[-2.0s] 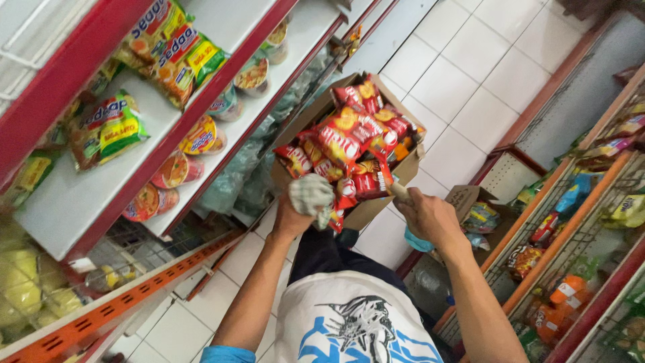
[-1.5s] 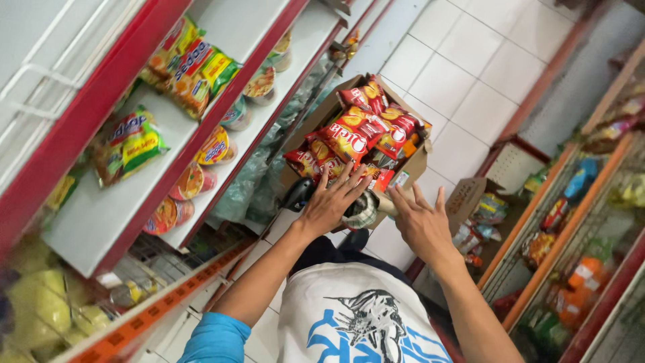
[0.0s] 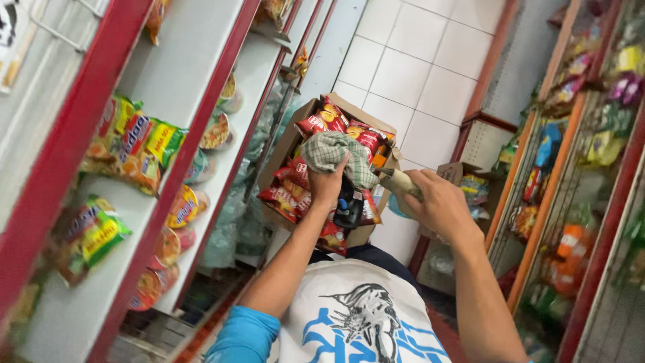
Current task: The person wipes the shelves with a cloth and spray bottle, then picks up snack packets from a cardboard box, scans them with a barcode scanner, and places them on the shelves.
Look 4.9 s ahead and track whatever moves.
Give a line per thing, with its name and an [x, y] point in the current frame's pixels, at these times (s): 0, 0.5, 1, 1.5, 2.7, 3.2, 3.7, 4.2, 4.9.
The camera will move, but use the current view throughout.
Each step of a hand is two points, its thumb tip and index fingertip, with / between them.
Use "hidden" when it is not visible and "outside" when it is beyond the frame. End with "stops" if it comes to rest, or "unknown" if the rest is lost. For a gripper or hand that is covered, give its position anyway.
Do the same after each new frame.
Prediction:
green checkered cloth: [338, 156] [361, 148] [368, 161] [370, 147] [355, 171] [355, 171] [355, 171] [355, 171] hidden
beige cloth: [400, 185] [392, 184] [399, 188] [406, 191] [437, 182] [464, 194] [549, 191] [526, 151] outside
blue spray bottle: [400, 205] [398, 211] [406, 211] [414, 211] [426, 204] [432, 213] [450, 208] [490, 178] [602, 160]
black barcode scanner: [348, 207] [367, 206] [327, 241] [352, 183] [376, 177] [376, 177] [376, 177] [376, 177] hidden
left hand: [347, 155]/[332, 146] [376, 156]/[364, 148] [342, 185]/[335, 175] [350, 126]/[339, 115] [418, 199]/[411, 158] [441, 234]/[442, 166] [451, 238]/[438, 161] [503, 183]/[495, 136] [644, 154]/outside
right hand: [406, 196]/[404, 176] [382, 184]/[381, 160] [400, 180]/[383, 157] [387, 183]/[372, 155] [426, 164]/[433, 140] [488, 196]/[494, 195] [564, 185]/[562, 188] [518, 172]/[528, 155] outside

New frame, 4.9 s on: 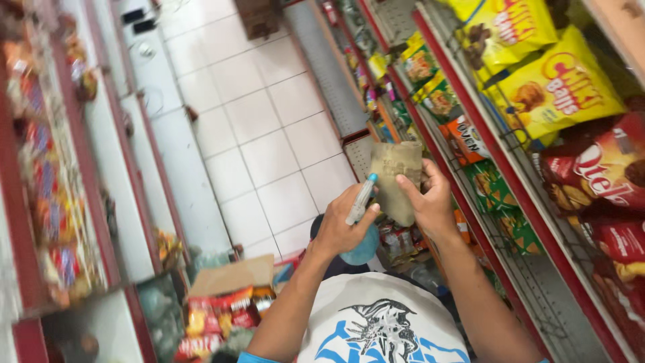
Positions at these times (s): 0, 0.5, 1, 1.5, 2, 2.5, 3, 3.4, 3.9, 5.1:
beige cloth: [397, 179] [440, 184] [553, 179] [597, 138] [608, 68] [582, 28] outside outside outside [644, 58]
blue spray bottle: [360, 232] [390, 224] [495, 219] [539, 179] [484, 64] [466, 7] outside outside outside [552, 33]
left hand: [377, 207]/[374, 190] [410, 208]/[419, 184] [521, 197]/[537, 165] [587, 136]/[590, 114] [534, 4]/outside outside outside outside outside [568, 36]/[605, 12]
right hand: [398, 178]/[402, 161] [445, 190]/[458, 171] [537, 194]/[572, 163] [568, 161]/[616, 132] [626, 80]/outside [609, 36]/[638, 0] outside outside outside [570, 75]/[609, 34]

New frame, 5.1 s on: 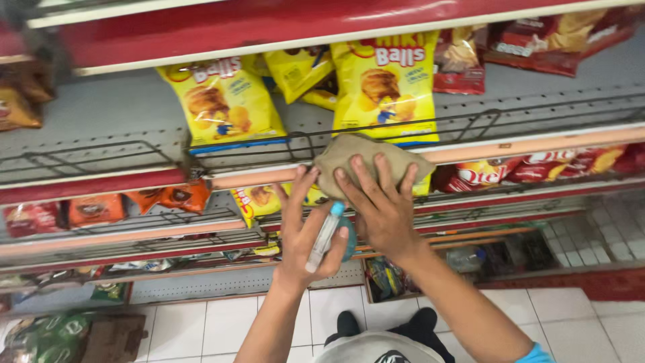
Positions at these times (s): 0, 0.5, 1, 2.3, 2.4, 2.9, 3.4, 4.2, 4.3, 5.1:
beige cloth: [371, 164] [512, 147] [564, 132] outside [628, 124] outside outside outside outside outside
blue spray bottle: [337, 238] [367, 231] [420, 224] [578, 198] [582, 198] [624, 194] outside outside outside outside
left hand: [343, 227]/[339, 203] [377, 227]/[377, 203] [427, 219]/[429, 193] [587, 194]/[592, 168] [588, 193]/[596, 164] [636, 190]/[638, 164] outside outside outside outside
right hand: [359, 201]/[344, 177] [492, 180]/[508, 148] [529, 154]/[546, 120] outside [625, 158]/[632, 126] outside outside outside outside outside

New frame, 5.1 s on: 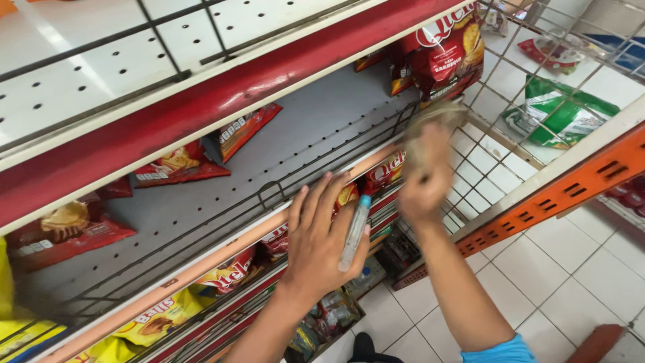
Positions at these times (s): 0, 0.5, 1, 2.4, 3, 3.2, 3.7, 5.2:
beige cloth: [431, 131] [455, 100] [461, 111] [385, 167] [244, 264] [182, 307] outside hidden
blue spray bottle: [355, 235] [389, 215] [410, 192] [358, 241] outside outside outside hidden
left hand: [362, 230]/[354, 204] [396, 208]/[386, 186] [418, 184]/[403, 169] [364, 231]/[356, 207] [222, 359]/[209, 337] outside outside unknown
right hand: [418, 155]/[423, 130] [434, 126]/[450, 95] [452, 131]/[467, 100] [389, 185]/[376, 165] [251, 279]/[229, 270] [197, 326]/[162, 314] outside unknown

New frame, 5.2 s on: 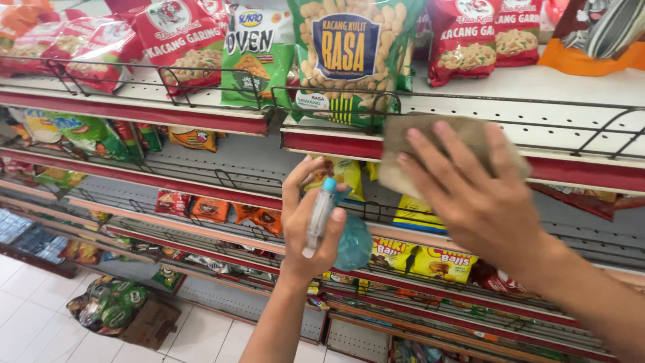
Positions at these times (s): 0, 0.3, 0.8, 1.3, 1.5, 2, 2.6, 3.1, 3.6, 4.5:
beige cloth: [448, 154] [443, 144] [578, 180] [537, 184] outside [619, 174] outside outside outside outside
blue spray bottle: [343, 235] [362, 236] [425, 255] [493, 268] [505, 272] [556, 278] outside outside outside outside
left hand: [337, 205]/[339, 197] [342, 205]/[352, 183] [439, 234]/[441, 210] [489, 242]/[492, 216] [526, 251]/[521, 225] [560, 255]/[563, 227] outside outside outside outside
right hand: [427, 186]/[408, 155] [402, 175]/[384, 161] [545, 201]/[509, 181] [501, 210]/[488, 177] [631, 220]/[602, 188] [563, 205]/[566, 163] outside outside outside outside

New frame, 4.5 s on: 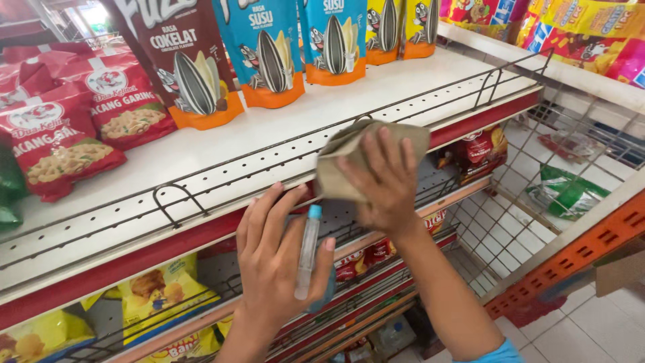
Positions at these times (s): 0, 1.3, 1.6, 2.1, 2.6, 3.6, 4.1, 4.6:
beige cloth: [369, 158] [567, 121] [505, 128] [531, 117] [534, 126] [540, 219] [510, 285] [472, 240]
blue spray bottle: [313, 267] [492, 202] [489, 205] [518, 192] [519, 198] [475, 284] [459, 299] [463, 267]
left hand: [327, 239]/[309, 217] [508, 184]/[486, 170] [505, 183]/[480, 165] [534, 176]/[508, 163] [534, 178]/[515, 156] [487, 256]/[481, 249] [469, 260]/[461, 262] [470, 261]/[461, 252]
right hand: [359, 181]/[343, 153] [563, 136]/[572, 109] [501, 141]/[495, 122] [524, 139]/[520, 111] [538, 141]/[520, 118] [556, 231]/[545, 208] [517, 288]/[511, 276] [480, 256]/[474, 241]

